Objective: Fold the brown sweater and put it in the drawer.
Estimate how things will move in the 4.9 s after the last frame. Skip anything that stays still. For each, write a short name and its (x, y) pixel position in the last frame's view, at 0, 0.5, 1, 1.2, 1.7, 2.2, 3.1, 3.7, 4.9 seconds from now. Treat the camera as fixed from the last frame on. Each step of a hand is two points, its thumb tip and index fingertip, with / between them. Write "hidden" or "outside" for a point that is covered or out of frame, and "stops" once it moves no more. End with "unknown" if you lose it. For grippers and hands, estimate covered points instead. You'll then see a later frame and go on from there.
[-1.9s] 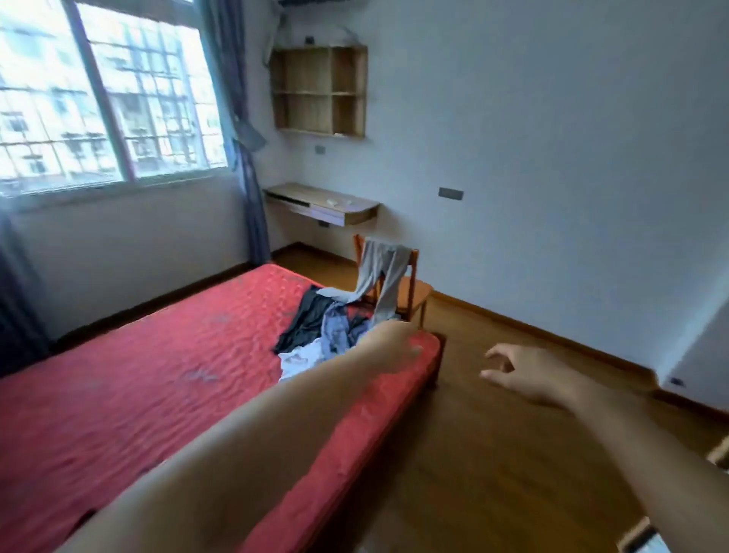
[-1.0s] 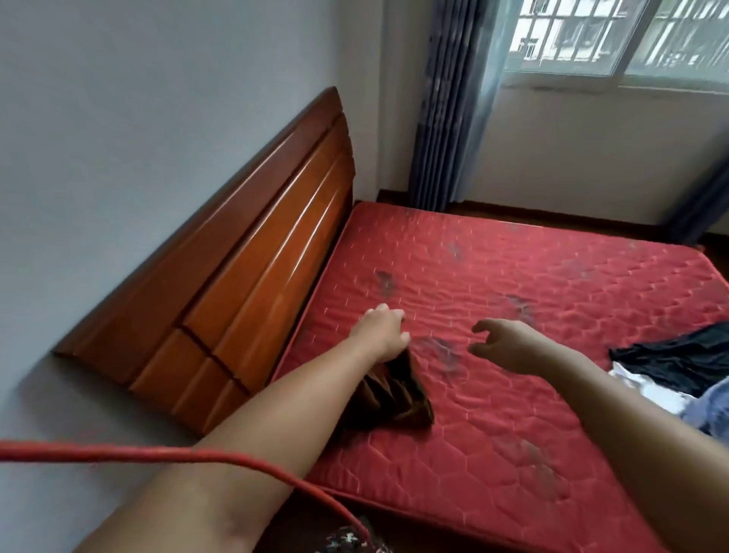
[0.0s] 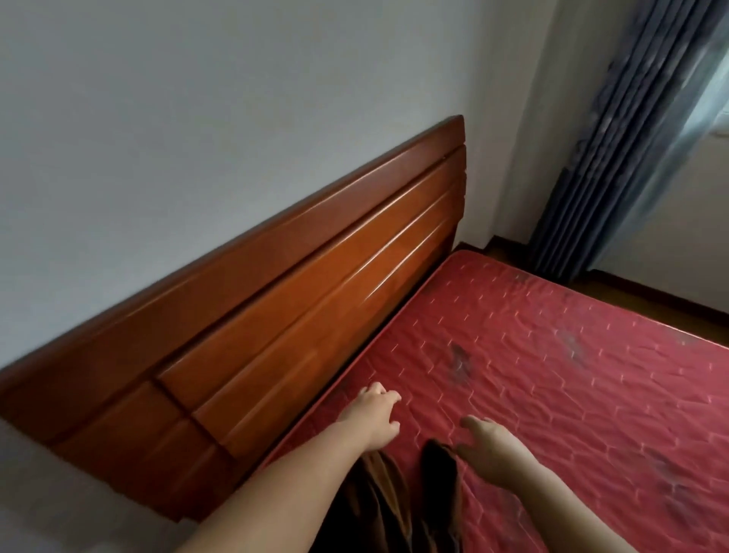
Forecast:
brown sweater with gray trim: (387, 510) (387, 510) (376, 501) (388, 488) (539, 410) outside outside outside (646, 463)
left hand: (399, 421)/(397, 394) (360, 476)/(367, 454) (341, 501)/(353, 498) (356, 477)/(366, 463) (506, 371)/(525, 355) unknown
right hand: (453, 444)/(458, 425) (401, 489)/(409, 477) (398, 518)/(388, 511) (421, 470)/(414, 468) (593, 314)/(562, 298) unknown

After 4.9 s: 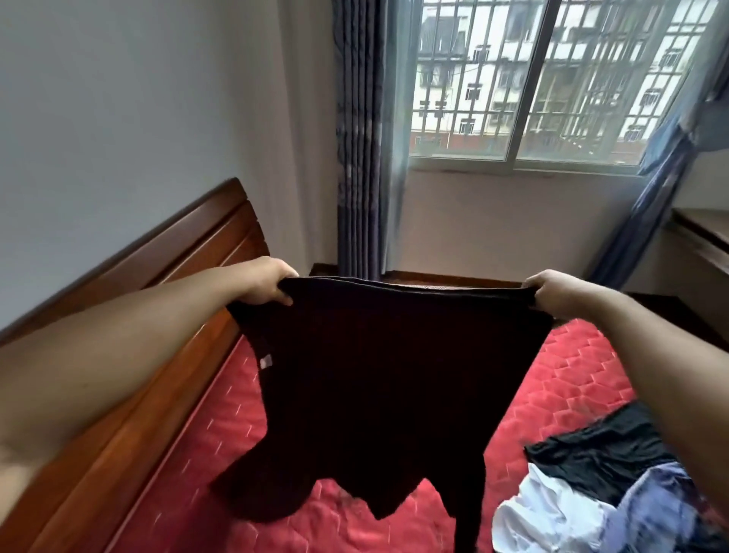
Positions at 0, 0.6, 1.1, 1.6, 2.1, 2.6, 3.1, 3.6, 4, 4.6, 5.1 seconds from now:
brown sweater with gray trim: (378, 388) (387, 301) (383, 430) outside outside outside (369, 551) (380, 516) (386, 523) (391, 516) (392, 524)
left hand: (288, 303)/(294, 298) (267, 208)/(284, 202) (305, 430)/(317, 432) (311, 540)/(308, 535) (333, 448)/(333, 432) (324, 444)/(332, 422) (338, 430)/(337, 428) (339, 421)/(339, 403) (308, 426)/(304, 403) (342, 488)/(360, 480) (349, 484)/(355, 470)
right hand: (546, 302)/(522, 307) (511, 223)/(494, 220) (455, 423)/(457, 434) (442, 547)/(441, 552) (402, 451)/(408, 441) (409, 457)/(405, 449) (419, 441)/(416, 435) (431, 416)/(432, 411) (373, 455)/(368, 436) (367, 441)/(366, 452) (373, 493)/(382, 480)

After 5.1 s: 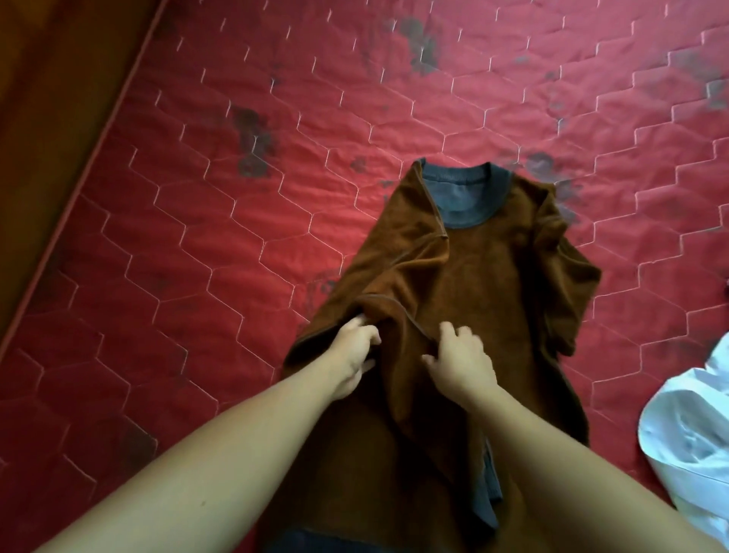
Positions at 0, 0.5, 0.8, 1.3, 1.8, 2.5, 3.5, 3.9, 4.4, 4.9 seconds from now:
brown sweater with gray trim: (439, 365) (447, 362) (435, 350) (439, 348) (439, 347) (434, 358) (426, 358) (426, 358) (420, 348) (443, 354)
left hand: (378, 343)/(390, 316) (389, 308)/(384, 310) (333, 326)/(339, 309) (332, 317)/(322, 305) (328, 362)/(322, 344) (330, 388)/(337, 371) (330, 338)/(335, 292) (384, 311)/(388, 270) (511, 340)/(534, 296) (560, 314)/(562, 285)
right hand: (424, 354)/(439, 330) (459, 352)/(446, 357) (400, 243)/(405, 252) (383, 311)/(396, 304) (373, 400)/(381, 395) (377, 411)/(373, 420) (405, 412)/(401, 370) (466, 319)/(470, 298) (567, 299)/(577, 262) (639, 264)/(646, 263)

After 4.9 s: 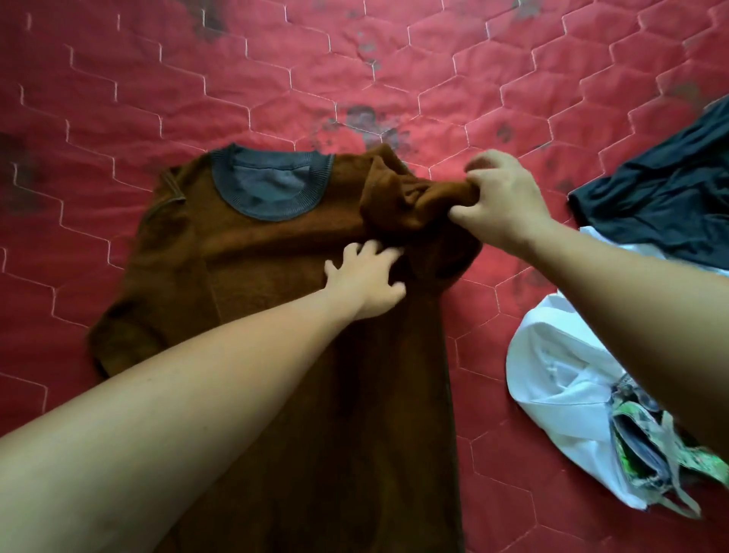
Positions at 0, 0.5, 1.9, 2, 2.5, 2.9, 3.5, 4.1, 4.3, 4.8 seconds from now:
brown sweater with gray trim: (290, 359) (283, 359) (284, 377) (283, 374) (282, 356) (299, 342) (291, 340) (282, 333) (283, 338) (281, 364)
left hand: (401, 280)/(402, 246) (337, 275)/(335, 262) (283, 403)/(288, 371) (302, 383)/(301, 348) (348, 243)/(342, 237) (356, 217)/(354, 171) (180, 226)/(183, 211) (143, 224)/(132, 195) (241, 326)/(221, 278) (269, 524)/(280, 485)
right hand: (453, 207)/(465, 202) (405, 249)/(424, 230) (356, 397)/(389, 390) (371, 366)/(393, 370) (413, 297)/(418, 287) (441, 276)/(446, 256) (373, 205)/(366, 189) (369, 205)/(368, 170) (289, 327)/(316, 281) (336, 491)/(353, 460)

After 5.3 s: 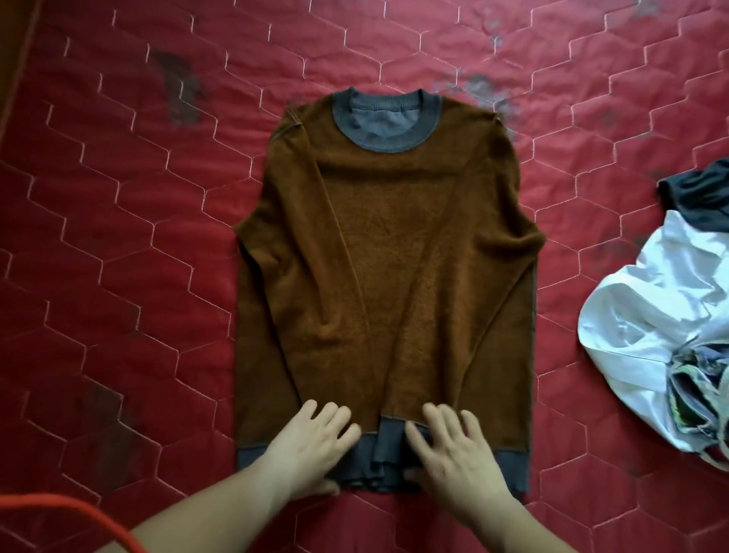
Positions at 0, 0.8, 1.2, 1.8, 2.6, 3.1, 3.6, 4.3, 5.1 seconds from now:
brown sweater with gray trim: (387, 291) (389, 212) (390, 214) (386, 286) (387, 292) (385, 259) (380, 251) (383, 255) (387, 238)
left hand: (333, 491)/(347, 427) (305, 188)/(323, 160) (337, 308)/(340, 253) (345, 366)/(344, 328) (341, 277)/(343, 265) (334, 176)/(334, 165) (347, 272)/(342, 229) (338, 277)/(340, 230) (282, 280)/(259, 267)
right hand: (418, 480)/(421, 426) (465, 189)/(453, 157) (438, 300)/(422, 266) (395, 356)/(408, 332) (424, 302)/(411, 281) (434, 189)/(432, 176) (413, 284)/(421, 239) (483, 215)/(494, 208) (269, 230)/(241, 211)

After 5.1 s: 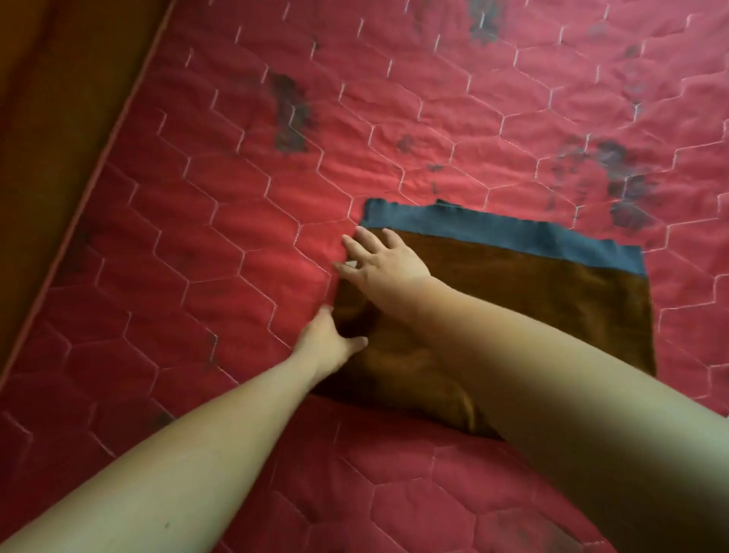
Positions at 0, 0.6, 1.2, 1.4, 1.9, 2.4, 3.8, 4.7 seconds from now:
brown sweater with gray trim: (490, 314) (583, 340) (569, 335) (563, 344) (499, 321) (495, 314) (633, 373) hidden
left hand: (366, 338)/(341, 315) (564, 374)/(542, 326) (533, 375)/(512, 310) (491, 350)/(519, 295) (449, 326)/(403, 294) (412, 279)/(435, 226) (545, 312)/(585, 270) unknown
right hand: (364, 283)/(337, 257) (514, 279)/(509, 283) (609, 362)/(644, 329) (586, 385)/(642, 331) (579, 326)/(614, 309) (554, 328)/(578, 321) outside unknown

